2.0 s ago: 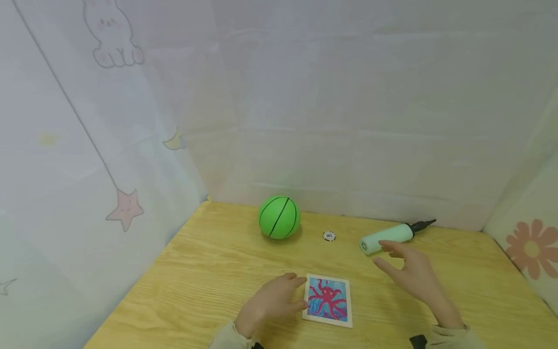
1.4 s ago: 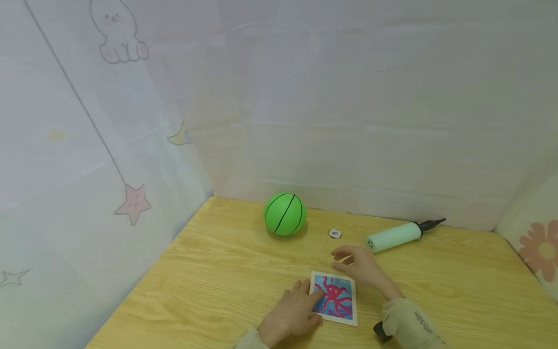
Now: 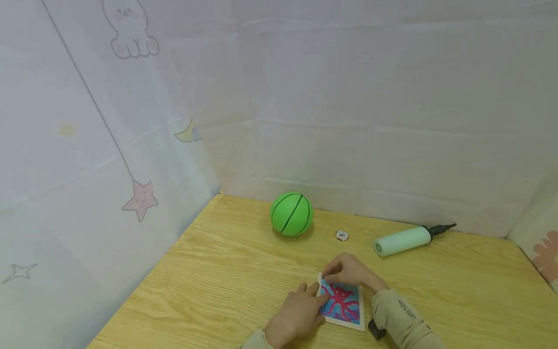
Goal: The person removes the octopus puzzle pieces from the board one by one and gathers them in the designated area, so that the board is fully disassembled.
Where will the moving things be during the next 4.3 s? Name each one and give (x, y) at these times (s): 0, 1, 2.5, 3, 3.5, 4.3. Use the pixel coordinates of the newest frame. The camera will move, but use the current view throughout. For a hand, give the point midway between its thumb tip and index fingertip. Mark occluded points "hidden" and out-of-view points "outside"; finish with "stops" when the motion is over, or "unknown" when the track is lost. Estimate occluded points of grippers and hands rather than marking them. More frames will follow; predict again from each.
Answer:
blue and red puzzle piece: (326, 284) (327, 283) (326, 280) (348, 270) (372, 275) (383, 284)
right hand: (317, 279) (317, 277) (319, 274) (342, 265) (366, 269) (373, 277)

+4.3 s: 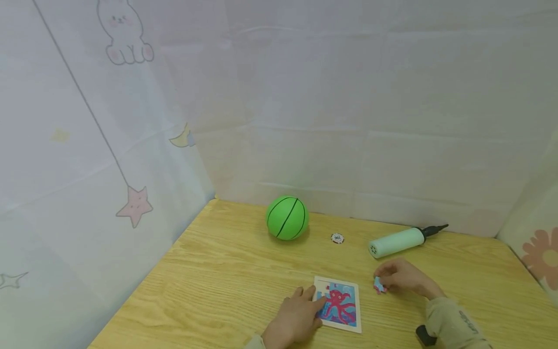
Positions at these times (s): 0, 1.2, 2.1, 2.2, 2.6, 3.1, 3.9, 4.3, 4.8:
right hand: (369, 279) (367, 272) (332, 273) (328, 275) (322, 279) (321, 284) stops

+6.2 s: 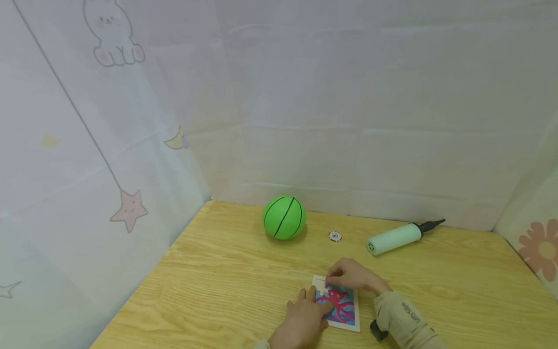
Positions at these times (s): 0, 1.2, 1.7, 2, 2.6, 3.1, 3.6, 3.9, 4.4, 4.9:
blue and red puzzle piece: (335, 289) (333, 286) (342, 277) (357, 275) (391, 280) (409, 288) stops
right hand: (319, 283) (323, 284) (334, 275) (350, 272) (381, 276) (398, 283) (399, 284) (398, 283) (381, 273) (340, 278)

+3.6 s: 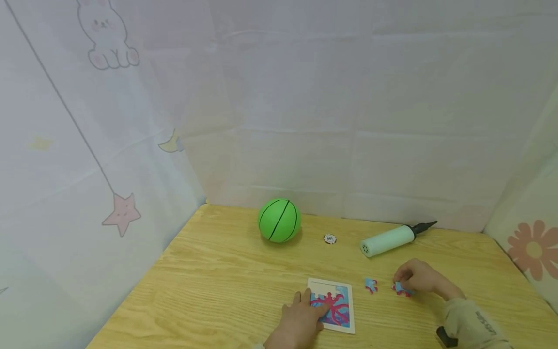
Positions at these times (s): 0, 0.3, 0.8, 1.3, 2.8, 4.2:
right hand: (393, 285) (392, 284) (375, 274) (335, 279) (326, 286) (329, 289)

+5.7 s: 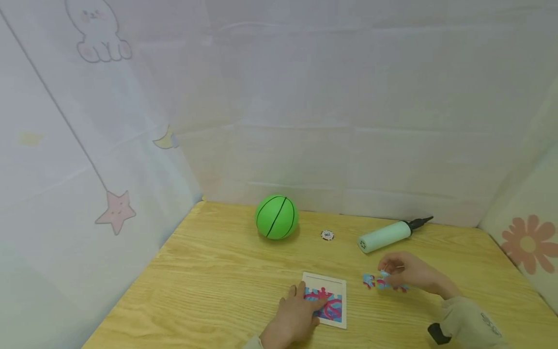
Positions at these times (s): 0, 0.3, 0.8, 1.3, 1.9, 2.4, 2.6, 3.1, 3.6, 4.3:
mostly blue puzzle piece: (383, 280) (398, 286) (416, 290) (433, 294) stops
right hand: (376, 276) (393, 281) unknown

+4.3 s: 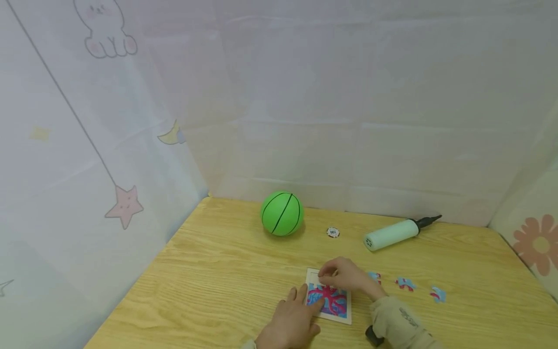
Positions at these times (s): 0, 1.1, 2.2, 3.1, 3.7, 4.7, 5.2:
blue puzzle piece with red stripe: (314, 290) (314, 290) (314, 289) (348, 281) (379, 298) (380, 303) (379, 305)
right hand: (312, 279) (306, 286) (306, 286) (339, 273) (369, 290) (368, 296) (357, 290)

